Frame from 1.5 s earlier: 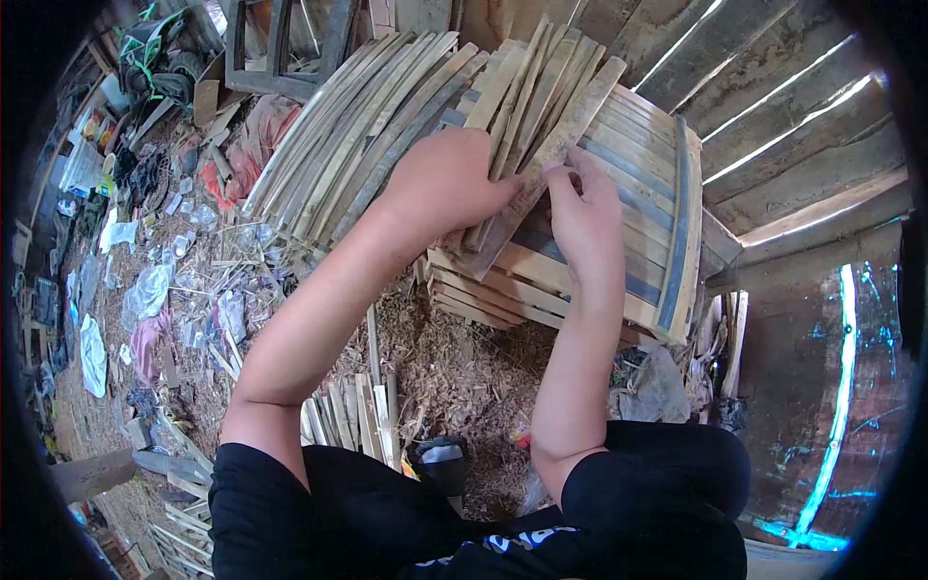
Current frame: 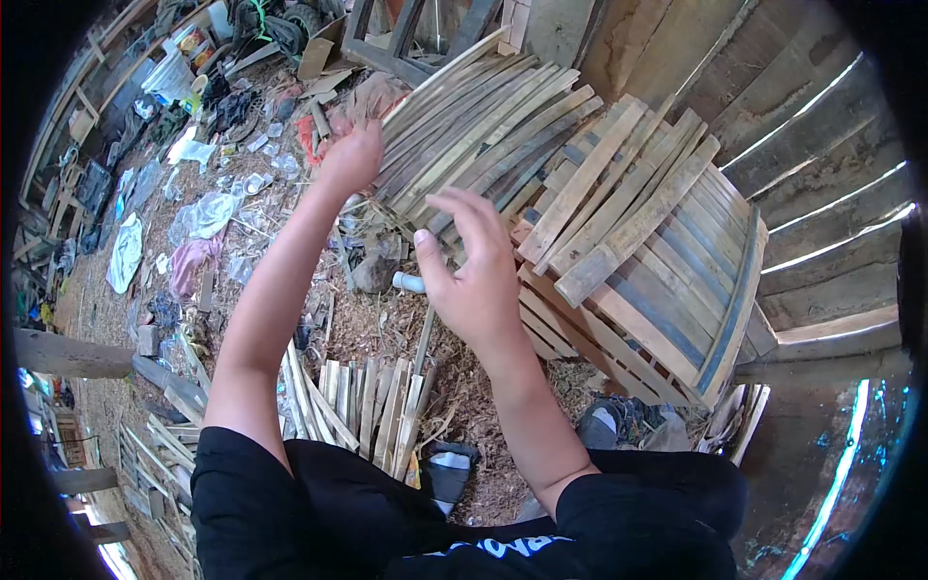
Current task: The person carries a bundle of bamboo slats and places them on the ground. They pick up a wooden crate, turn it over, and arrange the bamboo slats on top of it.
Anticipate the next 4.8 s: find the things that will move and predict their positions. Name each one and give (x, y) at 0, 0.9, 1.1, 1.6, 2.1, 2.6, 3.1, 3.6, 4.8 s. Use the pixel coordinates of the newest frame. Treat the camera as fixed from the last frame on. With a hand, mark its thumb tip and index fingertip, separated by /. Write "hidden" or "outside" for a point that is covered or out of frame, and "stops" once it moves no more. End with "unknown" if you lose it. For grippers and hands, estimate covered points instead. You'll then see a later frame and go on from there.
thin pale bamboo slat: (439, 77) (440, 86) (439, 87) (450, 90) (448, 89) (451, 103) (451, 103) (451, 103) hidden
bundle of bamboo slats: (629, 203) (629, 203) (629, 203) (629, 203) (629, 203) (629, 203) (644, 207) (658, 213) (457, 118)
left hand: (377, 143)/(370, 136) (388, 137)/(383, 122) (384, 135)/(384, 120) (385, 140)/(385, 125) (380, 146)/(389, 129) (536, 167)/(542, 151) (595, 231)/(588, 203) (615, 236)/(603, 223) (399, 154)/(395, 162)
right hand: (426, 237)/(436, 201) (425, 265)/(430, 239) (423, 266)/(428, 240) (423, 269)/(429, 243) (413, 271)/(419, 242) (570, 224)/(586, 183) (631, 228)/(673, 212) (640, 234)/(669, 224) (413, 146)/(441, 128)

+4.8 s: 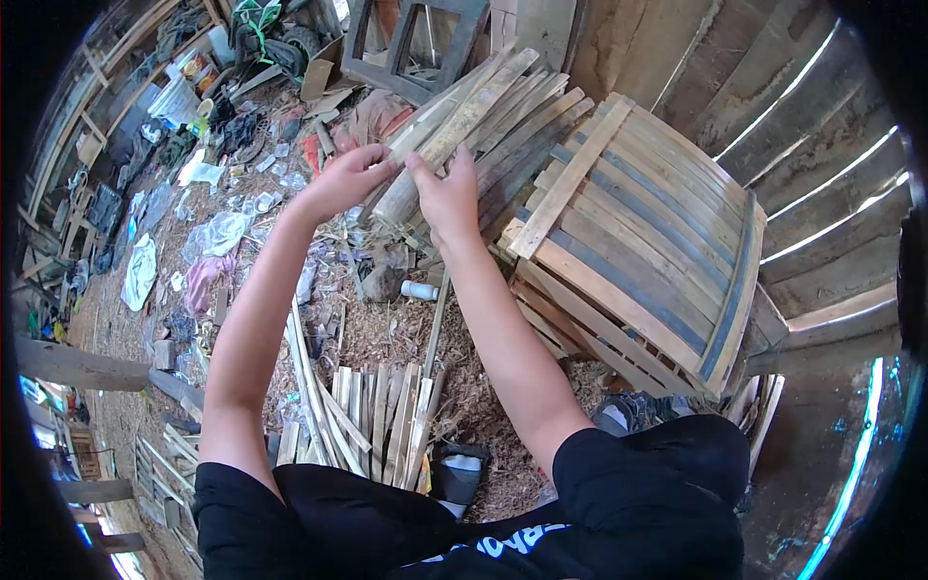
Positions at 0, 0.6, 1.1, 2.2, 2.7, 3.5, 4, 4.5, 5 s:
bundle of bamboo slats: (447, 128) (437, 120) (425, 123) (432, 132) stops
left hand: (396, 165)/(393, 173) (388, 142)/(392, 143) (367, 131)/(374, 135) (344, 156)/(339, 164) (349, 191)/(356, 187) (346, 188)/(353, 184) (345, 190)/(359, 186) (314, 175)/(326, 141) (554, 236)/(566, 218)
right hand: (409, 156)/(435, 139) (414, 136)/(451, 132) (399, 144)/(438, 123) (442, 226)/(452, 198) (455, 236)/(463, 210) (447, 249)/(452, 224) (448, 251)/(454, 229) (466, 256)/(460, 228) (707, 278)/(711, 259)

